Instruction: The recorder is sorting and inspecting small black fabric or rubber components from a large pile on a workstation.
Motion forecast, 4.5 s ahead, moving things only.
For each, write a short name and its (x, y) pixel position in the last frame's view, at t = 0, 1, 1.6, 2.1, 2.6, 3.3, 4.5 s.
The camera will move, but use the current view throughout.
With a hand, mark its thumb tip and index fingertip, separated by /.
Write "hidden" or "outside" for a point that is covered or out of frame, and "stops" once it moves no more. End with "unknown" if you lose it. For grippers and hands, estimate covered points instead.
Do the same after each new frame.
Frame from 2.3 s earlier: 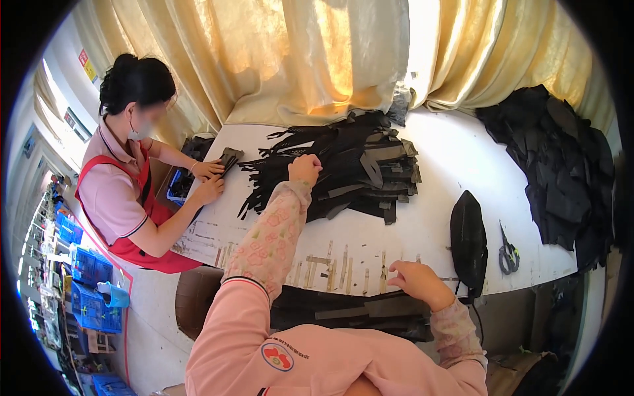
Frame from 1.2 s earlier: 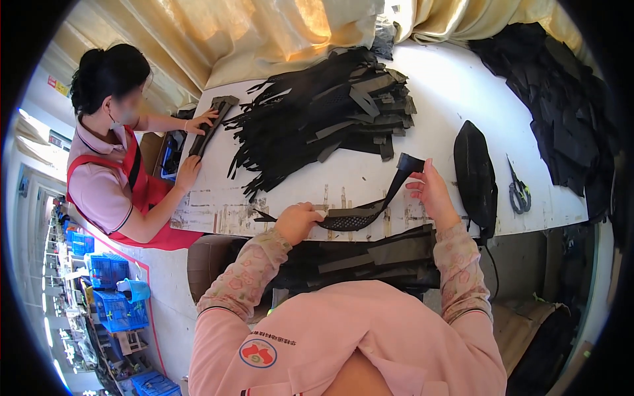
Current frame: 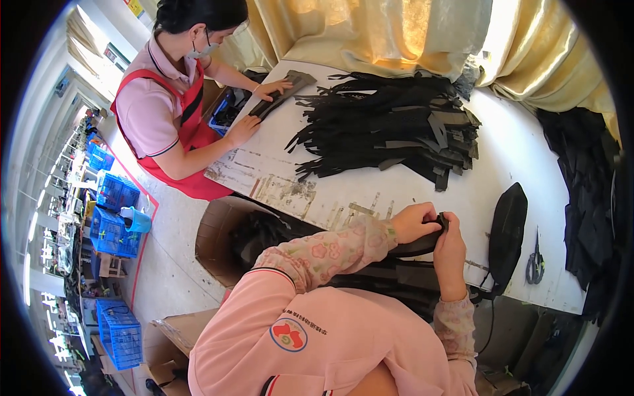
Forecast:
black mesh fabric strip: (412, 246) (424, 247) (432, 243) (409, 247) (429, 249) (391, 264) hidden
left hand: (439, 227)/(431, 223) (440, 237)/(439, 233) (446, 241)/(454, 239) (440, 241)/(439, 234) (438, 262)/(433, 249) (363, 277)/(356, 262) (401, 227)/(405, 207)
right hand: (441, 230)/(449, 213) (452, 233)/(446, 234) (446, 238)/(451, 238) (442, 245)/(448, 245) (452, 236)/(454, 237) (467, 244)/(475, 243) (435, 240)/(447, 229)

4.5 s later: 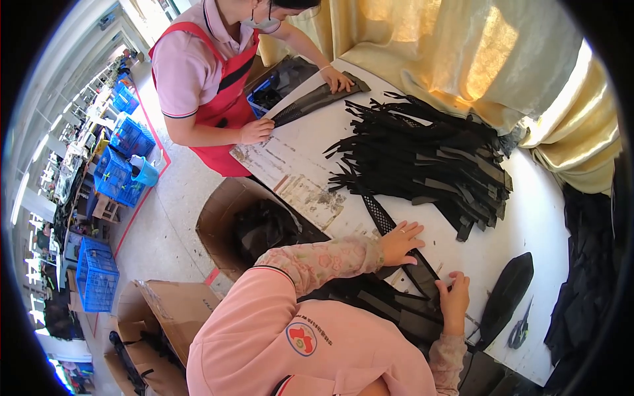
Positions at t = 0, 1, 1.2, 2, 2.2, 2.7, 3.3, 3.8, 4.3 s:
black mesh fabric strip: (412, 262) (430, 279) (429, 282) (442, 298) (441, 296) (446, 296) (419, 292) (412, 305) (405, 300)
left hand: (414, 263)/(423, 245) (461, 270)/(458, 264) (459, 273)/(455, 265) (451, 292)/(451, 285) (456, 284)/(460, 280) (456, 291)/(464, 284) (442, 298)/(437, 293) (394, 306)/(396, 292) (409, 278)/(413, 262)
right hand: (441, 284)/(455, 277) (460, 275)/(473, 265) (468, 275)/(476, 264) (467, 281)/(461, 287) (452, 297)/(449, 283) (450, 288)/(455, 285) (450, 293)/(453, 294) (459, 317)/(465, 321) (475, 187)/(489, 171)

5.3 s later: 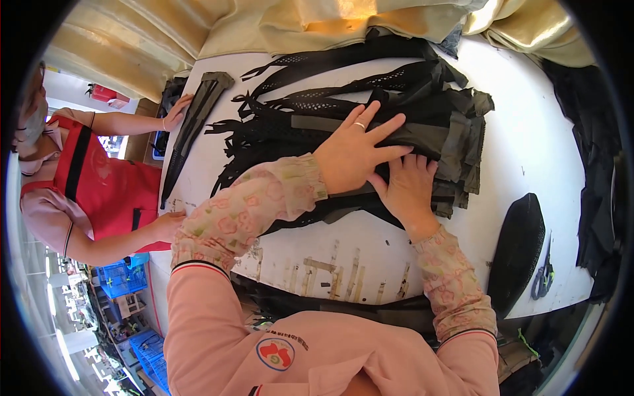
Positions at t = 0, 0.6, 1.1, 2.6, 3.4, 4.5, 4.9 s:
small bunch of black mesh strips: (357, 52) (339, 58) (386, 83) hidden hidden hidden hidden
black mesh fabric strip: hidden hidden hidden (393, 306) (380, 303) (379, 317) (378, 307)
left hand: (376, 157)/(403, 147) (334, 62)/(334, 54) (372, 107)/(398, 92) (406, 293)/(412, 275) (412, 301)/(410, 286) (405, 331)/(416, 325) (421, 308)/(412, 282)
right hand: (368, 178)/(390, 148) (371, 172)/(390, 132) (369, 168)/(390, 133) (401, 316)/(448, 302) (412, 294)/(422, 280) (425, 316)/(415, 290) (418, 319)/(428, 301)

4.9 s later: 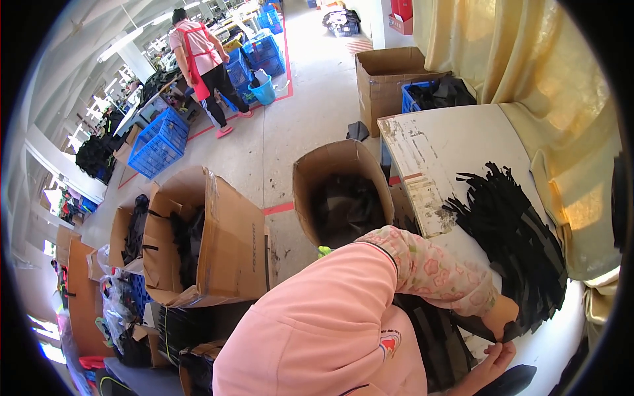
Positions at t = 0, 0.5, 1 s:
black mesh fabric strip: (475, 327) (469, 347) (445, 331)
left hand: (498, 344)/(499, 330) (477, 368)/(485, 355) (427, 306)/(433, 294)
right hand: (503, 344)/(507, 342) (504, 356)/(508, 355) (478, 378)/(481, 381)

